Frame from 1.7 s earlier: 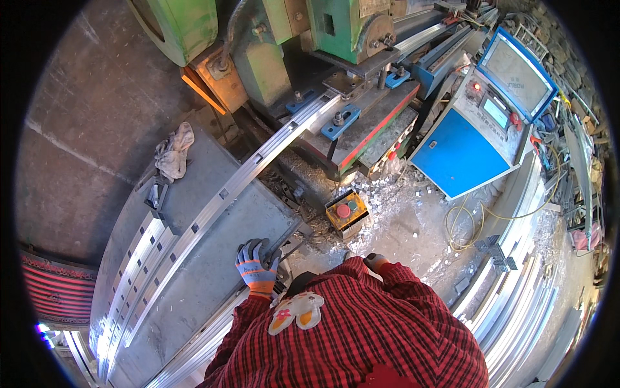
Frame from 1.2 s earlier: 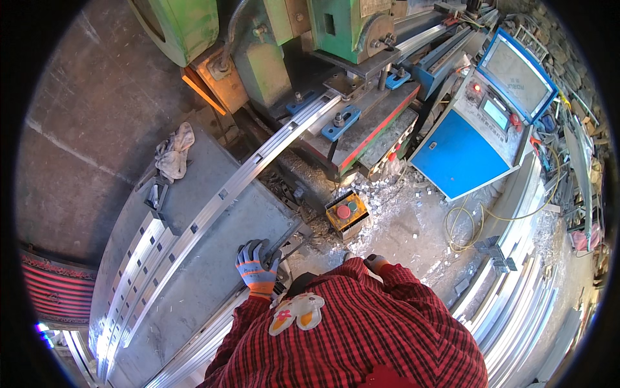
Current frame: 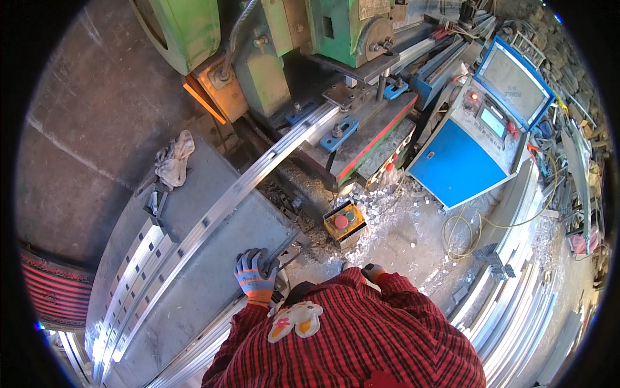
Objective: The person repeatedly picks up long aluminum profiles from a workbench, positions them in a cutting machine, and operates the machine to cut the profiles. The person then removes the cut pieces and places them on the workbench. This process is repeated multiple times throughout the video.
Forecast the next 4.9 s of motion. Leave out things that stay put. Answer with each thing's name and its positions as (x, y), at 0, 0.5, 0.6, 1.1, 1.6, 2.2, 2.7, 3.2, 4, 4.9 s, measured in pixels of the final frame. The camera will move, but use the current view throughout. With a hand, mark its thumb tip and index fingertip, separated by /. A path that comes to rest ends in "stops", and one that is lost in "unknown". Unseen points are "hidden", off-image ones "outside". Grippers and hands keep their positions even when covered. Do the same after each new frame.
left hand: (275, 267)/(260, 253) (276, 266)/(261, 252) (275, 267)/(260, 253) (276, 266)/(260, 253) (276, 267)/(260, 252) (276, 269)/(261, 252) (278, 268)/(262, 253) (280, 265)/(263, 251) (286, 265)/(271, 245) (264, 263)/(253, 247)
right hand: (359, 269)/(362, 271) (359, 271)/(363, 271) (359, 270)/(362, 271) (359, 270)/(363, 272) (358, 269)/(362, 270) (358, 268)/(362, 268) (356, 270)/(360, 271) (353, 274)/(358, 274) (341, 300)/(348, 298) (297, 244)/(293, 236)

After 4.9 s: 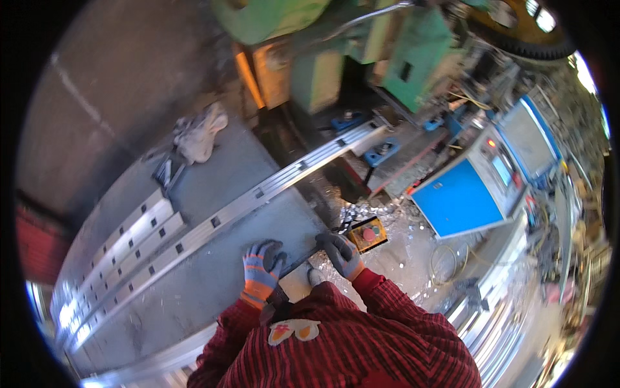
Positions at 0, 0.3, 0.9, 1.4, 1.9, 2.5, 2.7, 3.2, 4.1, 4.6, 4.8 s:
aluminum profile with square holes: (184, 245) (167, 260) (154, 281) (170, 272) (204, 241) (187, 274) (162, 290) (126, 317) (85, 316) (87, 313) (92, 300)
left hand: (283, 263)/(275, 244) (237, 242)/(218, 225) (244, 233)/(233, 213) (229, 256)/(224, 234) (224, 253)/(217, 228) (177, 299)/(168, 276) (169, 306)/(155, 286) (136, 316)/(144, 306) (77, 310)/(85, 307) (74, 311)/(79, 308) (80, 303)/(85, 298)
right hand: (327, 249)/(322, 240) (322, 206)/(313, 192) (304, 181)/(294, 164) (288, 204)/(284, 180) (287, 206)/(283, 180) (225, 261)/(218, 232) (266, 238)/(256, 206) (284, 217)/(270, 191) (205, 237)/(188, 205) (173, 255)/(157, 226) (173, 246)/(169, 215)

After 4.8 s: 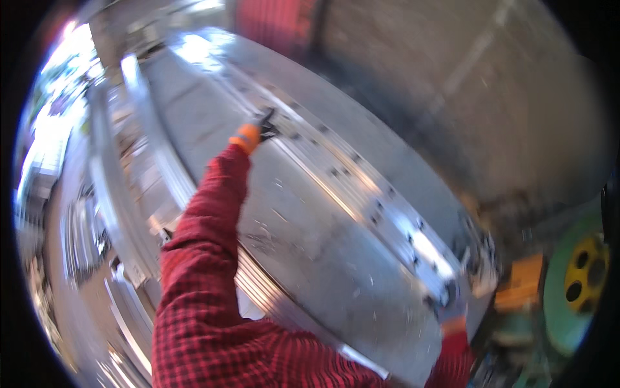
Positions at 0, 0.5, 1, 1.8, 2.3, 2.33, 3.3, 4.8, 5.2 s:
aluminum profile with square holes: (295, 150) (319, 175) (339, 196) (343, 197) (342, 197) (342, 197) (291, 146) (348, 195) (348, 195)
left hand: (266, 110)/(271, 116) (291, 159)/(298, 156) (309, 168)/(311, 162) (312, 169)/(313, 161) (337, 188)/(338, 173) (336, 189)/(338, 174) (330, 175)/(322, 160) (226, 269)/(234, 246) (208, 266)/(224, 241)
right hand: (423, 299)/(444, 283) (429, 276)/(448, 262) (448, 287)/(451, 280) (446, 273)/(450, 268) (442, 267)/(437, 269) (442, 267)/(438, 268) (437, 286)/(441, 283) (371, 377)/(381, 375) (380, 382)/(375, 383)

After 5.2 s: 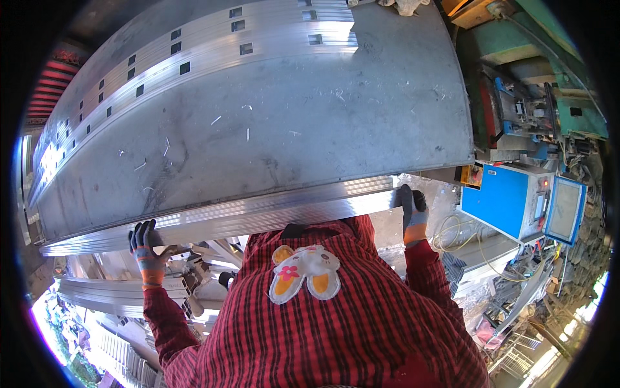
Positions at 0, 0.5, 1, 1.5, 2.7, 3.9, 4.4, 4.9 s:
plain ribbed aluminum profile: (228, 227) (222, 221) (269, 141) (304, 102) (314, 77) (319, 79) (330, 81) (323, 88)
left hand: (170, 247)/(152, 222) (161, 238)/(147, 217) (225, 170)/(210, 139) (294, 125)/(279, 89) (113, 155)/(110, 119) (123, 147)/(125, 118) (145, 140)/(143, 112) (157, 140)/(157, 112)
right hand: (405, 191)/(402, 195) (449, 175)/(448, 167) (489, 135)/(492, 133) (343, 118)/(355, 80) (403, 91)/(408, 67) (410, 91)/(412, 67) (425, 96)/(425, 75) (438, 106)/(441, 78)

